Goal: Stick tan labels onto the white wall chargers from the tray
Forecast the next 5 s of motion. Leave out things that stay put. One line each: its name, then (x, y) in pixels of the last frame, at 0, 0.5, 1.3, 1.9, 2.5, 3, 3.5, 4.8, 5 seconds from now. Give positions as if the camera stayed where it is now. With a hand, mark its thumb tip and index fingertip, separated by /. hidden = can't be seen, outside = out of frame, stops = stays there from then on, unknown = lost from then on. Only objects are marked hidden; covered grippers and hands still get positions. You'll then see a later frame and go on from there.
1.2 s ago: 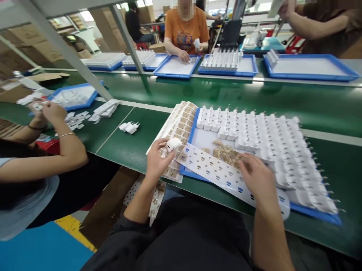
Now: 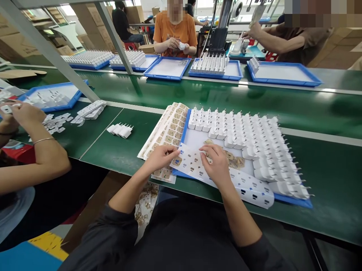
white wall charger: (213, 132) (213, 132) (213, 132) (213, 132) (213, 132) (215, 134) (213, 163) (208, 171) (208, 170)
white label backing sheet: (222, 175) (225, 179) (172, 176) hidden hidden hidden hidden hidden hidden
tan label: (176, 161) (182, 164) (241, 162) (238, 162) (239, 163) (237, 162) (222, 175) (208, 173) (206, 174)
left hand: (181, 151)/(175, 160) (186, 152)/(178, 162) (125, 158)/(123, 161) unknown
right hand: (202, 153)/(198, 151) (186, 161)/(184, 159) (246, 160)/(248, 160) (244, 159)/(245, 159) (246, 161)/(246, 160) (245, 162)/(243, 162) (234, 172)/(233, 172) (215, 170)/(216, 169) (211, 171)/(215, 169)

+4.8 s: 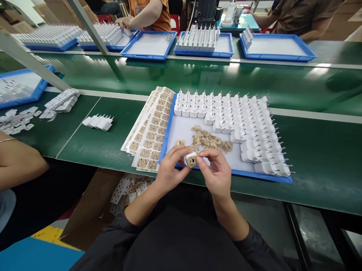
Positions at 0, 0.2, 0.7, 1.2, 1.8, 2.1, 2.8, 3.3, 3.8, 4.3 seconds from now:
white wall charger: (190, 159) (190, 158) (188, 156) (188, 162) (184, 161) (171, 152) (79, 124) (69, 119) (69, 119) hidden
tan label: (192, 161) (191, 161) (190, 159) (188, 165) (185, 161) (207, 141) hidden hidden hidden hidden
left hand: (192, 162)/(193, 152) (191, 161)/(193, 152) (189, 162)/(189, 152) (189, 162)/(189, 156) (190, 164)/(187, 153) (179, 157)/(174, 147) (113, 124)/(101, 127) (141, 131)/(139, 126) (162, 135)/(158, 120) (147, 127)/(144, 121)
right hand: (198, 158)/(199, 156) (195, 158)/(199, 156) (187, 161)/(192, 150) (191, 158)/(190, 156) (191, 163)/(190, 163) (210, 146)/(207, 141) (211, 144)/(209, 141) (232, 150)/(227, 145) (230, 159)/(224, 154) (229, 159)/(224, 155)

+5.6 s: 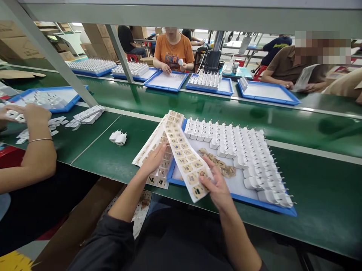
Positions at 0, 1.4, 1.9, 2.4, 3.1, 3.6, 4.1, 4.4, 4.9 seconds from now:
white wall charger: (222, 151) (222, 151) (222, 151) (224, 152) (210, 176) (210, 180) (210, 180) (208, 179) (201, 174)
sheet of tan labels: (186, 157) (174, 167) (171, 165) stops
tan label: hidden (211, 176) (227, 178) (226, 178) (214, 189) (211, 182) (209, 182) (206, 182) (199, 178)
left hand: (167, 145)/(171, 144) (213, 171)/(210, 176) (209, 164)/(209, 158) (221, 155)/(224, 154) (207, 182)/(207, 169) (206, 185)/(209, 173) (205, 185)/(209, 173) (204, 184)/(208, 173) (199, 182)/(198, 171)
right hand: (200, 176)/(203, 159) (213, 176)/(209, 171) (230, 181)/(228, 181) (231, 181)/(229, 180) (221, 184)/(220, 183) (218, 179)/(220, 177) (215, 178)/(216, 176) (210, 178)/(213, 175) (202, 181)/(202, 170)

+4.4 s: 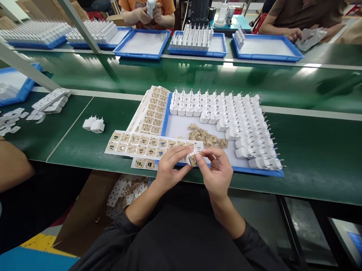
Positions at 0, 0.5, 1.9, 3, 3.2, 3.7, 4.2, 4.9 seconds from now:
white wall charger: (193, 158) (185, 154) (173, 150) (80, 122) (69, 118) (63, 117) stops
sheet of tan labels: (153, 147) (153, 147) (153, 147) (153, 147) (153, 147) (153, 148) (150, 155) (147, 148)
tan label: (193, 160) (186, 157) (207, 139) hidden hidden hidden hidden hidden
tan label: hidden hidden hidden hidden hidden hidden (199, 168) (213, 149)
left hand: (193, 162)/(195, 150) (187, 161)/(184, 149) (179, 156)/(175, 144) (98, 127)/(85, 122) (90, 123)/(77, 119) (154, 131)/(154, 127) (195, 170)/(196, 157) (199, 139)/(202, 127)
right hand: (198, 155)/(201, 152) (190, 160)/(188, 148) (209, 140)/(207, 137) (210, 139)/(207, 137) (210, 138)/(207, 137) (203, 143)/(199, 142) (199, 162)/(195, 161) (220, 151)/(218, 152)

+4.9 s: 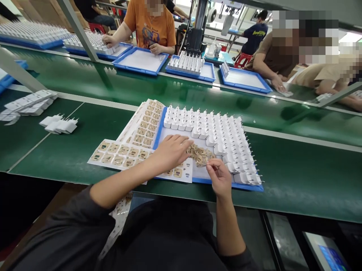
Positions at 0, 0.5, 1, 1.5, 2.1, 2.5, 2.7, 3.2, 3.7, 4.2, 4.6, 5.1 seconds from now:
white wall charger: (196, 132) (196, 133) (183, 163) (177, 172) (178, 174) (177, 175) (177, 174) stops
tan label: (203, 163) (202, 167) (193, 177) (188, 200) (181, 176) (179, 176) (180, 175) (179, 175) (178, 175) (176, 176) (173, 173) (176, 175)
left hand: (190, 154)/(193, 142) (192, 135)/(197, 136) (188, 172)/(181, 158) (184, 186)/(183, 154) (182, 185)/(179, 169) (182, 186)/(179, 169) (182, 185)/(178, 169) (181, 185)/(177, 168) (181, 185)/(177, 169) (181, 184)/(177, 168) (177, 181)/(171, 168) (179, 179)/(173, 175)
right hand: (209, 166)/(207, 167) (209, 167)/(207, 167) (200, 172)/(199, 172) (192, 188)/(193, 188) (186, 171)/(187, 171) (185, 171)/(185, 171) (187, 170)/(187, 170) (187, 170)/(187, 170) (185, 171)/(186, 171) (180, 170)/(183, 170) (175, 172)/(179, 163) (175, 171)/(178, 168)

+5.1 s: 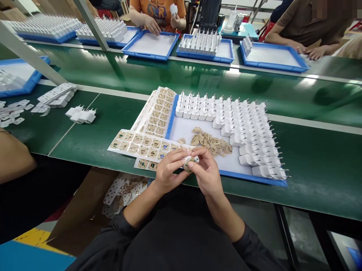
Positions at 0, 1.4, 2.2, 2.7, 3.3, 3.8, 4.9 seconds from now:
white wall charger: (190, 162) (159, 141) (95, 121) stops
white wall charger: (217, 123) (217, 123) (217, 123) (217, 123) (217, 123) (220, 122) (199, 164)
tan label: (189, 165) (210, 143) hidden hidden hidden hidden hidden
tan label: hidden hidden hidden hidden (210, 154) (214, 155) (204, 168)
left hand: (193, 169)/(187, 165) (160, 145)/(151, 129) (121, 124)/(118, 120) (185, 170)/(190, 160) (194, 153)/(199, 145) (218, 126)/(224, 122) (196, 169)/(199, 157)
right hand: (189, 161)/(192, 158) (212, 144)/(213, 141) (201, 150)/(198, 148) (191, 169)/(188, 163) (215, 160)/(212, 160) (218, 160)/(215, 161) (212, 163)/(211, 162)

